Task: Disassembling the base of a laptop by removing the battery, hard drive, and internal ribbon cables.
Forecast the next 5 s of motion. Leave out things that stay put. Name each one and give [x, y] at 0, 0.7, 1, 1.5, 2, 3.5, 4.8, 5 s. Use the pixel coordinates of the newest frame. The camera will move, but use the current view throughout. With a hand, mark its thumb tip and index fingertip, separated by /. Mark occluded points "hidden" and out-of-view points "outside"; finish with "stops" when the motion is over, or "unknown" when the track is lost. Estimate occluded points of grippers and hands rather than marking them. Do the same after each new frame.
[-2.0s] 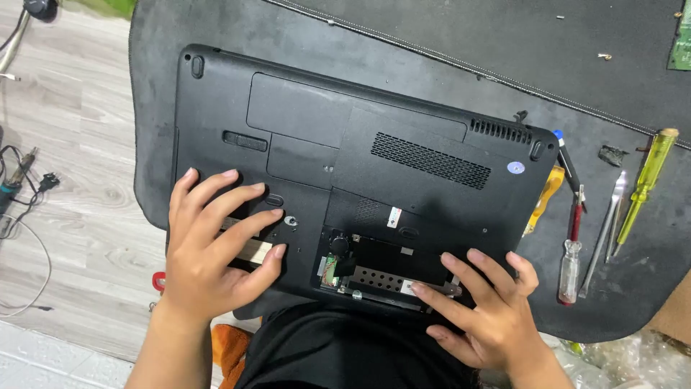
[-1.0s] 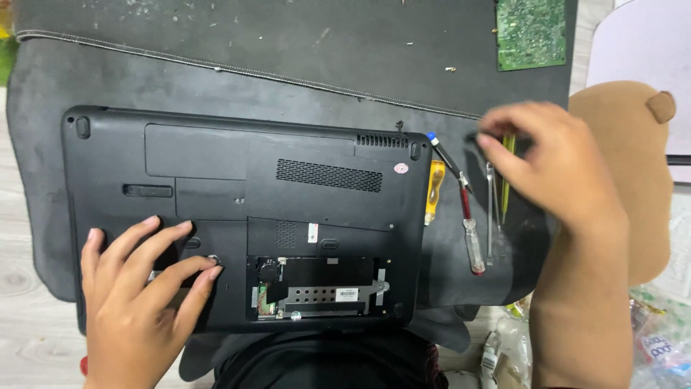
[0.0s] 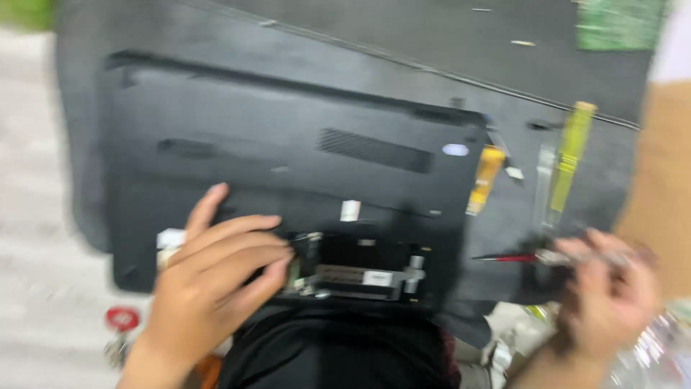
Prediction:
red screwdriver with clear handle: [545, 257] [520, 213] stops
black precision screwdriver with blue cap: [502, 151] [502, 151] [518, 145] [561, 145] hidden [414, 292] [465, 270] [451, 301]
left hand: [285, 257]/[285, 262] [276, 230]/[271, 228] [285, 242]/[283, 222] [304, 241]/[320, 230] [345, 327]/[356, 265] [361, 328]/[385, 297] [314, 318]/[333, 301] [271, 256]/[283, 232]
right hand: [590, 257]/[597, 239] [530, 158]/[540, 141] [524, 153]/[518, 135] [552, 160]/[570, 116] [369, 351]/[352, 343] [391, 276]/[379, 265] [488, 285]/[470, 283] [463, 324]/[449, 311]

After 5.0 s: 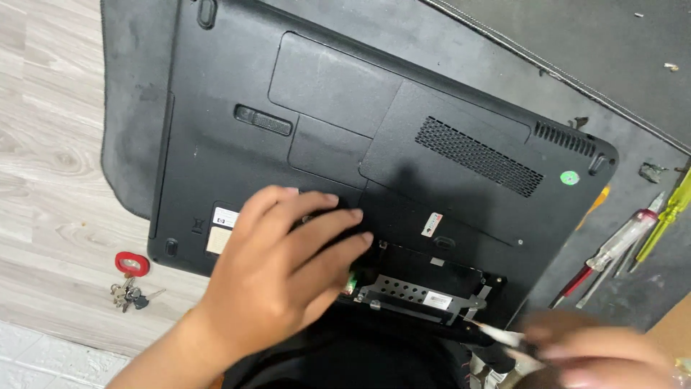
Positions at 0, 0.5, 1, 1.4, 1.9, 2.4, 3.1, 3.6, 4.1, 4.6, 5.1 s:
black precision screwdriver with blue cap: [529, 346] [410, 291] [402, 287] [407, 287] [405, 287] [405, 286] [443, 306] [513, 346] [546, 354] [532, 324] [445, 281]
left hand: [351, 265]/[366, 238] [352, 233]/[369, 229] [350, 234]/[364, 233] [360, 247]/[365, 242] [360, 251]/[368, 244] [362, 248]/[370, 244] [389, 263]/[390, 278] outside outside [200, 209]/[148, 153] [201, 209]/[148, 135]
right hand: [547, 378]/[526, 357] [416, 337]/[408, 323] [407, 323]/[403, 315] [417, 307]/[414, 313] [416, 306]/[414, 309] [410, 305]/[412, 308] [446, 330]/[459, 340] [547, 367]/[552, 348] [589, 375]/[588, 350] [571, 336]/[610, 306] [445, 276]/[468, 249]

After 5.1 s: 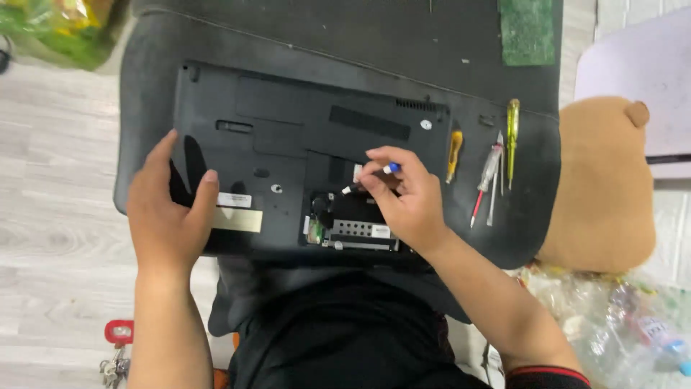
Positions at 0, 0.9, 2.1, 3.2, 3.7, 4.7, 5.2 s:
black precision screwdriver with blue cap: [366, 182] hidden [324, 177] hidden hidden [342, 181] hidden
left hand: [207, 176]/[172, 134] [207, 167]/[184, 137] [300, 180]/[313, 172] [335, 178]/[341, 180] [337, 186]/[339, 178] [348, 190]/[341, 178] [344, 190]/[342, 174]
right hand: [364, 177]/[371, 157] [353, 194]/[321, 203] [353, 166]/[327, 178] [345, 172]/[329, 181] [341, 170]/[334, 171] [342, 175]/[346, 171] [343, 165]/[346, 169]

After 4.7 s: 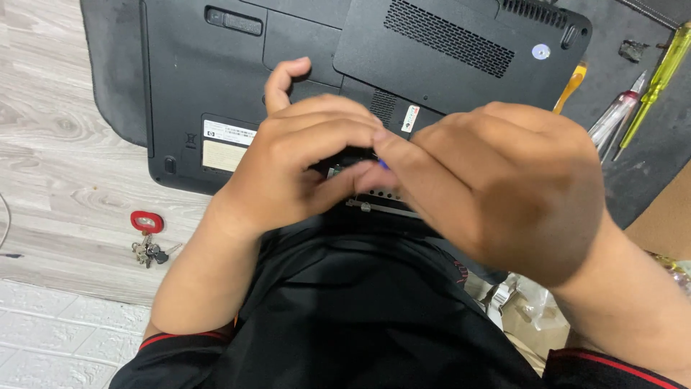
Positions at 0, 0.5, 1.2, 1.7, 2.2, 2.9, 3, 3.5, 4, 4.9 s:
black precision screwdriver with blue cap: [382, 163] hidden hidden hidden hidden hidden hidden [384, 160] [390, 164] [400, 169]
left hand: [388, 166]/[381, 147] [382, 162]/[383, 140] [383, 158]/[390, 154] [384, 158]/[384, 147] [384, 158]/[390, 151] [388, 156]/[385, 141] [384, 146]/[383, 150] [384, 165]/[395, 144] [382, 159]/[391, 146] [393, 159]/[385, 163]
right hand: [384, 157]/[390, 146] [388, 142]/[392, 144] [395, 167]/[388, 153] [405, 150]/[384, 150] [398, 148]/[396, 157] [410, 129]/[402, 145] [391, 137]/[412, 157] [378, 161]/[422, 165] [402, 151]/[387, 161] [374, 197]/[415, 157]

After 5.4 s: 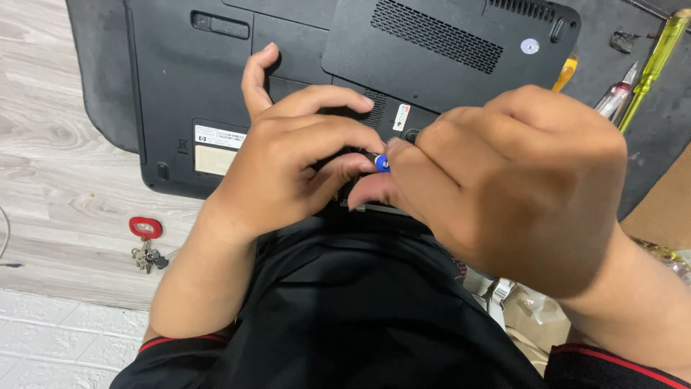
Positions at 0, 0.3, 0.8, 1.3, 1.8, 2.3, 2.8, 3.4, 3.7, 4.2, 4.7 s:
black precision screwdriver with blue cap: [378, 161] hidden hidden hidden [379, 164] [382, 162] [414, 166] [446, 170] [495, 178] [505, 187] [539, 204]
left hand: [375, 150]/[371, 160] [362, 145]/[380, 157] [365, 142]/[375, 163] [381, 161]/[369, 160] [386, 169]/[381, 150] [373, 159]/[385, 133] [368, 149]/[373, 152] [347, 134]/[372, 128] [269, 104]/[292, 108] [277, 152]/[264, 157] [273, 140]/[272, 155]
right hand: [335, 186]/[406, 156] [390, 149]/[382, 167] [369, 165]/[393, 174] [359, 161]/[436, 176] [353, 171]/[426, 169] [374, 145]/[404, 159] [363, 148]/[435, 176] [467, 187]/[490, 159] [552, 177]/[549, 170] [548, 189]/[551, 172] [585, 206]/[584, 189]

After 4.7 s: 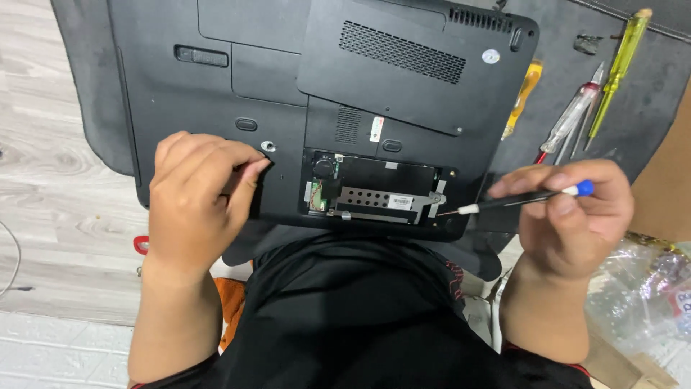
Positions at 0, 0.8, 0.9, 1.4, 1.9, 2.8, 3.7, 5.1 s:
black precision screwdriver with blue cap: [515, 200] [552, 267] [541, 268] [496, 297] [491, 303] [478, 243] hidden hidden
left hand: [255, 153]/[255, 166] [402, 226]/[400, 240] [421, 242]/[418, 239] [427, 259]/[437, 247] [429, 274]/[438, 258] [452, 266]/[447, 242] [449, 305]/[443, 296] [148, 137]/[128, 125]
right hand: [557, 199]/[557, 183] [598, 279]/[604, 270] [587, 284]/[594, 277] [518, 320]/[547, 319] [510, 320]/[542, 324] [508, 250]/[510, 243] [454, 313]/[448, 297] [445, 199]/[448, 203]

